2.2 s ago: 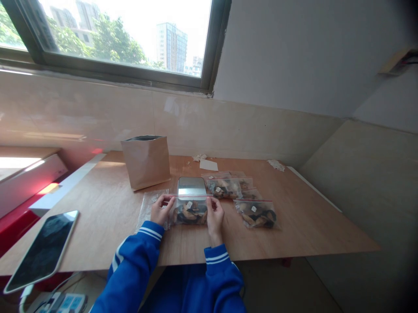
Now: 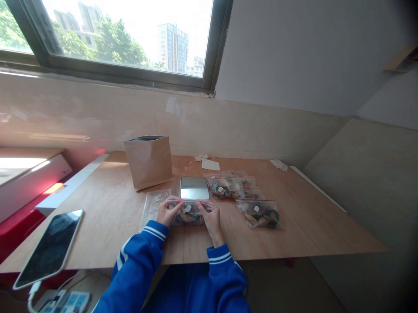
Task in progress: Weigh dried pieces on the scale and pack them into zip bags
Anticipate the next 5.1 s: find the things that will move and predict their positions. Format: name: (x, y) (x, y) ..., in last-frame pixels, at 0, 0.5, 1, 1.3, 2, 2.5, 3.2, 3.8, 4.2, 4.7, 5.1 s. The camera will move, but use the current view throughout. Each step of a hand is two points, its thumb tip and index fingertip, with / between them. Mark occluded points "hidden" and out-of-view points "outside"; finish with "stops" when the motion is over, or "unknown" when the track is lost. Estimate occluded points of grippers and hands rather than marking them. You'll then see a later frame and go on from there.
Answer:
filled zip bag of dried pieces: (189, 213) (188, 215) (186, 216) (185, 215) (184, 216) (222, 202) (237, 199) (232, 199) stops
brown paper pouch with red label: (149, 163) (149, 163) (149, 163) (149, 163) (149, 163) (149, 163) (154, 163) (157, 182) (155, 187) (157, 184) (163, 183)
left hand: (184, 202)/(183, 203) (186, 203)/(185, 205) (186, 204)/(185, 204) (184, 203)/(184, 205) (168, 193)/(177, 204) (163, 188)/(178, 189) (145, 138)/(146, 140) (160, 189)/(161, 186) (164, 198)/(168, 193) (161, 191)/(164, 185) (162, 188)/(167, 184)
right hand: (197, 202)/(196, 203) (193, 204)/(191, 204) (189, 202)/(188, 204) (190, 202)/(188, 205) (204, 198)/(193, 208) (235, 178)/(234, 195) (222, 194)/(229, 187) (159, 199)/(156, 199) unknown

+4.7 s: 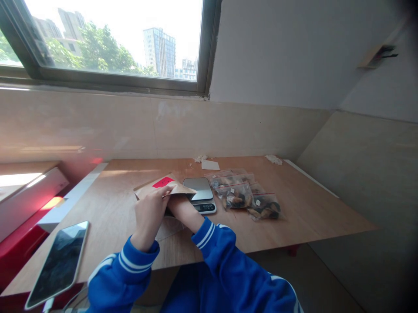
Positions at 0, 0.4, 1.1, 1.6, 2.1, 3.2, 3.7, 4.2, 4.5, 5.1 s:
brown paper pouch with red label: (163, 189) (168, 187) (172, 186) (175, 184) (172, 183) (172, 186) (160, 190) (161, 190) (162, 189) (165, 186)
first handful of dried pieces: hidden hidden hidden (203, 184) (195, 186) (200, 188) stops
left hand: (168, 195)/(170, 189) (170, 192)/(173, 187) (169, 188)/(169, 188) (168, 179)/(167, 180) (165, 178)/(163, 179) (164, 187)/(164, 185) (160, 204)/(163, 196) (162, 201)/(165, 193) (164, 197)/(166, 190) (163, 188)/(164, 184)
right hand: (163, 195)/(159, 196) (166, 203)/(162, 201) (172, 206)/(170, 203) (201, 185)/(198, 179) (196, 189)/(193, 182) (172, 210)/(162, 204) (153, 197)/(149, 196) unknown

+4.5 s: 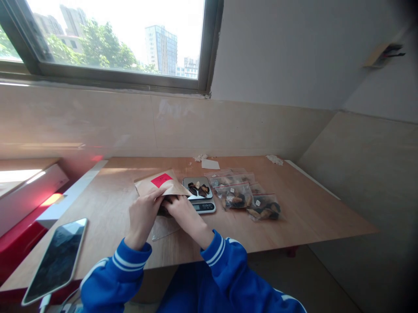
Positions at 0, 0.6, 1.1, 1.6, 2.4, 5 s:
second handful of dried pieces: hidden (181, 191) (204, 180) (205, 176) (197, 185) (203, 182)
left hand: (162, 195)/(164, 188) (162, 186)/(162, 182) (157, 183)/(157, 180) (154, 184)/(156, 181) (156, 187)/(157, 183) (157, 202)/(160, 192)
right hand: (167, 206)/(162, 202) (184, 200)/(177, 196) (203, 179)/(202, 175) (205, 176)/(204, 173) (201, 183)/(197, 184) unknown

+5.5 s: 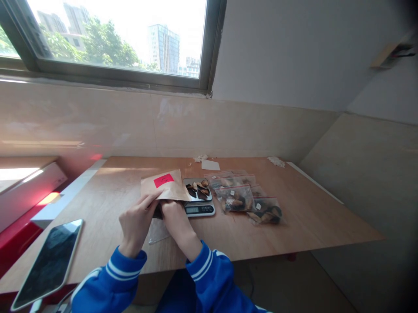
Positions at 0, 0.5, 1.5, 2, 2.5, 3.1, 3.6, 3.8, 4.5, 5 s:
brown paper pouch with red label: (165, 187) (162, 185) (156, 188) (153, 194) (154, 193) (155, 188) stops
left hand: (155, 198)/(159, 190) (151, 181)/(154, 177) (149, 199)/(154, 193) (153, 218)/(157, 208) (154, 213)/(157, 204) (150, 199)/(154, 192) (146, 194)/(150, 188) stops
right hand: (164, 205)/(158, 198) (196, 202)/(193, 200) (163, 215)/(156, 209) unknown

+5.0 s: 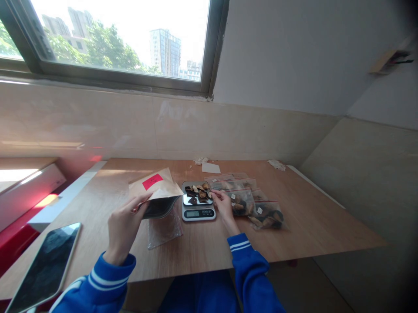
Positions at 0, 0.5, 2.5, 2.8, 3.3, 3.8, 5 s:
brown paper pouch with red label: (157, 190) (156, 192) (152, 195) (153, 191) (157, 186) (159, 179) (156, 176)
clear empty zip bag: (164, 229) (164, 229) (164, 229) (164, 229) (164, 229) (164, 229) (165, 220)
left hand: (147, 201)/(151, 194) (148, 202)/(151, 195) (143, 215)/(146, 206) (144, 207)/(147, 198) (149, 176)/(150, 171) (145, 164)/(143, 156) (175, 219)/(174, 225)
right hand: (212, 193)/(211, 191) (204, 193)/(201, 191) (140, 205)/(134, 199) (153, 218)/(146, 215) (210, 204)/(208, 205) (215, 199)/(210, 197) (223, 213)/(215, 212)

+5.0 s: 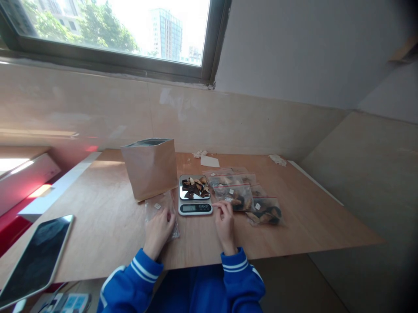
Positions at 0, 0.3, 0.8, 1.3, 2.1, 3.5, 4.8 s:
clear empty zip bag: (161, 214) (171, 214) (182, 203) (172, 204) stops
left hand: (171, 213)/(170, 219) (180, 228)/(179, 236) (167, 202)/(165, 214) (167, 191)/(164, 204) (167, 198)/(164, 209) (168, 199)/(166, 210) (168, 201)/(169, 209)
right hand: (220, 208)/(212, 207) (186, 221)/(183, 223) (216, 197)/(206, 195) (204, 191)/(204, 185) (209, 188)/(208, 188) (197, 191)/(197, 189) (171, 184)/(175, 190)

